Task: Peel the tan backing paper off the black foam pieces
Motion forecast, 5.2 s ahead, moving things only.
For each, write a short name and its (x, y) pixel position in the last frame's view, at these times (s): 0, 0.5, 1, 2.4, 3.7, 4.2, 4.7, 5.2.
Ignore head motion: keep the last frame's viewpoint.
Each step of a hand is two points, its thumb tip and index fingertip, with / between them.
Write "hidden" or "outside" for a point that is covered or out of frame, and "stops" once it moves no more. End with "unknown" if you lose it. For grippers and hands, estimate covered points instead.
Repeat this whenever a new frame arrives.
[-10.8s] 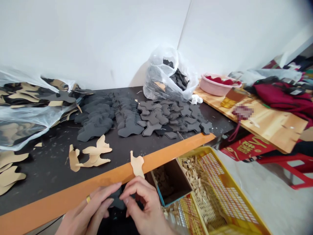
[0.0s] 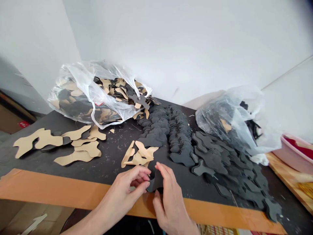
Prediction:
black foam piece with tan backing: (156, 181) (148, 182) (145, 187) (159, 190) (160, 193) (145, 190) (141, 208) (139, 226)
left hand: (148, 182)/(152, 176) (136, 178)/(143, 173) (132, 182)/(138, 178) (117, 191)/(119, 188) (138, 183)/(140, 186) (137, 193)/(139, 189) (140, 202)/(139, 204) (138, 223)/(141, 228)
right hand: (160, 192)/(159, 166) (157, 185)/(161, 169) (160, 186)/(160, 173) (168, 193)/(169, 179) (167, 197)/(161, 191) (154, 192)/(151, 193) (148, 211)/(148, 207) (150, 220)/(149, 228)

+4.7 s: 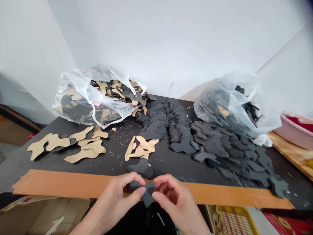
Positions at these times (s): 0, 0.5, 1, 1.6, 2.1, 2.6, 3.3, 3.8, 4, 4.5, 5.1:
black foam piece with tan backing: (146, 192) (145, 208) (142, 209) (141, 203) (138, 190) (166, 182) (160, 170) (162, 166) (162, 166) (162, 167) (150, 174)
left hand: (144, 187)/(144, 190) (144, 205)/(147, 210) (147, 209)/(145, 205) (147, 199)/(146, 203) (144, 185)/(140, 188) (140, 192)/(145, 187) (146, 185)/(152, 179) (145, 185)/(154, 174) (145, 185)/(154, 174) (145, 184)/(153, 175) (153, 172)/(150, 178)
right hand: (153, 194)/(152, 191) (155, 202)/(154, 209) (153, 200)/(152, 206) (154, 193)/(149, 199) (149, 186)/(148, 187) (169, 174)/(171, 177) (170, 175)/(163, 173) (168, 184)/(161, 185) (169, 187)/(163, 191) (175, 178)/(169, 184) (157, 175)/(157, 176)

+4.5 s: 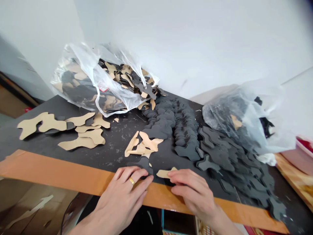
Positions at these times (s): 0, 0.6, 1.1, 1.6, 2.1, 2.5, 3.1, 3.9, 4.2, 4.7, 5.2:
black foam piece with tan backing: (167, 173) (152, 178) (149, 176) (155, 137) (117, 118) (115, 126) stops
small black foam scrap: hidden hidden hidden hidden hidden (163, 160) (162, 166) (158, 172) (158, 174) (157, 176) (148, 169)
left hand: (144, 187)/(154, 178) (156, 177)/(152, 182) (154, 178)/(146, 188) (162, 144)/(159, 151) (123, 123)/(122, 116) (156, 157)/(154, 154) (163, 165)/(157, 168) (158, 172)/(156, 172) (159, 174)/(157, 176) (156, 176)/(156, 181) (147, 162)/(145, 162)
right hand: (179, 187)/(171, 193) (160, 180)/(159, 181) (155, 184)/(156, 196) (162, 155)/(159, 161) (171, 154)/(164, 157) (164, 158)/(166, 159) (166, 168)/(163, 169) (157, 174)/(158, 178) (158, 174)/(158, 180) (156, 176)/(158, 179) (163, 202)/(159, 199)

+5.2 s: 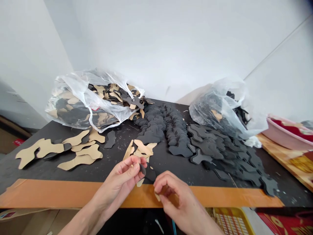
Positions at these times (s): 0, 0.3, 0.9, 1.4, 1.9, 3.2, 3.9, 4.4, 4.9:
three-lobed black foam piece: (148, 174) (148, 174) (148, 174) (148, 174) (148, 174) (148, 174) (143, 184) (138, 194) (133, 184)
small black foam scrap: (143, 170) (136, 192) (154, 198) (159, 175) (159, 175) (159, 175) (157, 177) (154, 180) (152, 179)
left hand: (141, 164)/(140, 165) (135, 188)/(131, 187) (150, 191)/(150, 186) (148, 186)/(156, 181) (147, 186)/(155, 180) (146, 183)/(157, 174) (147, 176)/(154, 166) (146, 183)/(153, 176) (141, 163)/(146, 162)
right hand: (163, 198)/(157, 196) (173, 199)/(168, 224) (162, 199)/(161, 207) (161, 172)/(164, 175) (161, 173)/(162, 176) (163, 175)/(161, 178) (163, 177)/(163, 180) (162, 182)/(160, 186) (156, 178)/(157, 183)

